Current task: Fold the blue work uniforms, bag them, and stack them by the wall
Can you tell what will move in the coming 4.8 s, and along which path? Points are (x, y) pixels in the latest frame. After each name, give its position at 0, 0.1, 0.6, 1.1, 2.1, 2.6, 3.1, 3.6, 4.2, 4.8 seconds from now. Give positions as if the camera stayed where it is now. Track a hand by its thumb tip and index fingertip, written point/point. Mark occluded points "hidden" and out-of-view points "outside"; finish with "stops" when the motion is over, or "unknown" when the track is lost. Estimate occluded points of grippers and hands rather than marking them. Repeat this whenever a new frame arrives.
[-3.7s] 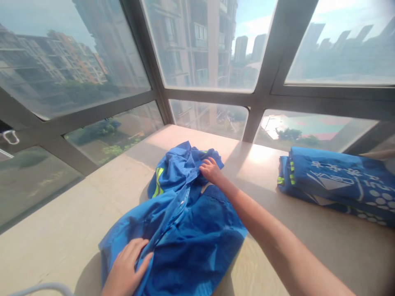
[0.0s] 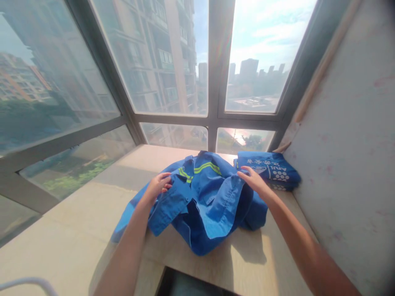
blue work jacket with yellow stripes: (199, 197) (199, 200) (199, 203) (198, 202) (197, 208) (198, 209) (200, 209) stops
left hand: (167, 180)/(164, 177) (171, 187)/(169, 183) (183, 235)/(179, 223) (178, 223)/(176, 218) (183, 269)/(194, 251) (202, 279)/(199, 259) (191, 248)/(189, 250) (206, 245)/(204, 241) (213, 250)/(205, 233) (196, 236)/(198, 232)
right hand: (238, 172)/(240, 170) (240, 184)/(242, 181) (248, 236)/(240, 228) (229, 235)/(228, 237) (223, 248)/(222, 251) (212, 255)/(210, 250) (223, 234)/(222, 231) (227, 236)/(226, 235) (227, 244)/(222, 238) (221, 248)/(217, 250)

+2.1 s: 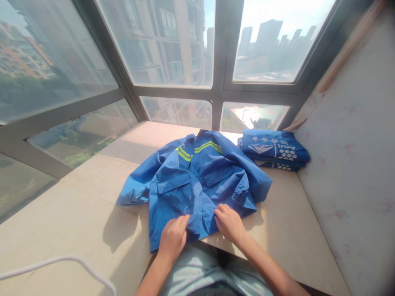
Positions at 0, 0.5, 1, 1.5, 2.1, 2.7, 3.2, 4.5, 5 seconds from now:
left hand: (179, 229)/(191, 217) (196, 238)/(194, 223) (187, 213)/(185, 215) (201, 212)/(200, 209) (207, 217)/(201, 202) (193, 205)/(195, 201) (185, 209)/(186, 206) (202, 200)/(203, 199) (202, 198)/(203, 197)
right hand: (218, 216)/(216, 218) (207, 221)/(205, 217) (219, 204)/(217, 202) (222, 206)/(221, 205) (221, 212)/(217, 207) (216, 215)/(212, 217) (228, 204)/(222, 203) (209, 197)/(207, 193) (212, 199)/(208, 196)

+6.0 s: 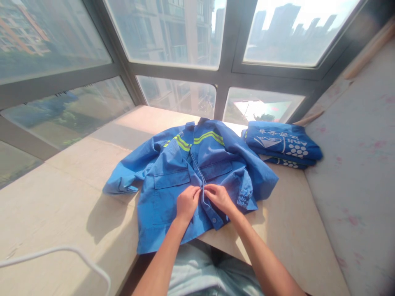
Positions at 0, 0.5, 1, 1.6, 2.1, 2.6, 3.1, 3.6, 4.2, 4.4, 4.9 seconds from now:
left hand: (199, 191)/(202, 191) (197, 190)/(198, 190) (195, 190)/(198, 190) (201, 192)/(204, 194) (193, 170)/(189, 170) (182, 171)/(180, 174) (188, 173)/(185, 173) (189, 176)/(184, 176) (190, 175)/(186, 178) (188, 174)/(185, 177) (180, 175)/(181, 180)
right hand: (206, 191)/(202, 191) (201, 191)/(199, 193) (201, 188)/(199, 191) (202, 176)/(201, 179) (196, 171)/(194, 169) (195, 168)/(194, 168) (193, 174)/(191, 172) (197, 173)/(194, 173) (192, 172)/(191, 174) stops

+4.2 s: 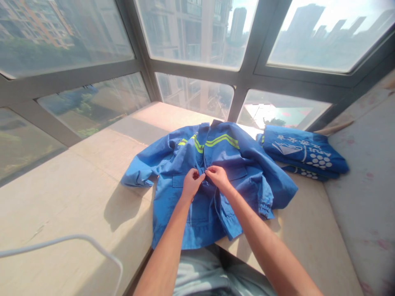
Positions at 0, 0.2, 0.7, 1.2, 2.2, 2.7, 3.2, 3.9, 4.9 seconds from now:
left hand: (205, 174)/(200, 177) (203, 173)/(199, 176) (194, 173)/(195, 178) (204, 172)/(206, 173) (203, 172)/(207, 171) (203, 171)/(206, 169) (204, 168)/(204, 170) (205, 166)/(204, 170) (201, 177)/(199, 163)

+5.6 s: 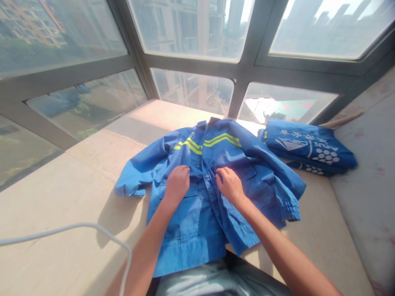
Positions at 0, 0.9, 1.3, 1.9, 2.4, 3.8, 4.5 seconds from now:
left hand: (189, 174)/(194, 172) (197, 159)/(198, 159) (200, 158)/(200, 158) (201, 156)/(203, 155) (204, 156)/(206, 154) stops
right hand: (216, 175)/(214, 173) (207, 169)/(206, 167) (210, 160)/(209, 159) (211, 156)/(209, 153) (211, 158)/(208, 153) (209, 163)/(205, 155) (210, 153)/(209, 154)

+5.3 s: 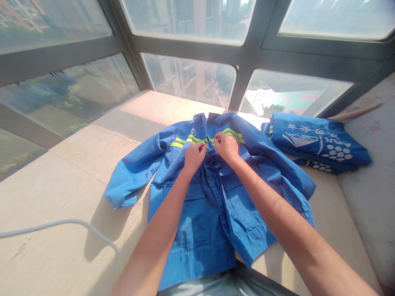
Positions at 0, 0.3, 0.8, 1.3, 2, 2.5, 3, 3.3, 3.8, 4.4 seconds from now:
left hand: (205, 147)/(208, 148) (207, 144)/(209, 139) (201, 136)/(202, 133) (206, 136)/(208, 133) (208, 135)/(212, 132) (210, 134)/(210, 132) (208, 134)/(209, 132) (208, 133)/(209, 130) (207, 134)/(208, 132) (207, 146)/(207, 135)
right hand: (217, 140)/(215, 139) (213, 140)/(211, 137) (215, 134)/(215, 136) (216, 134)/(213, 133) (213, 136)/(211, 137) (212, 139)/(208, 138) (213, 134)/(210, 133) (211, 132)/(210, 134) (217, 127)/(216, 130) (240, 187)/(230, 181)

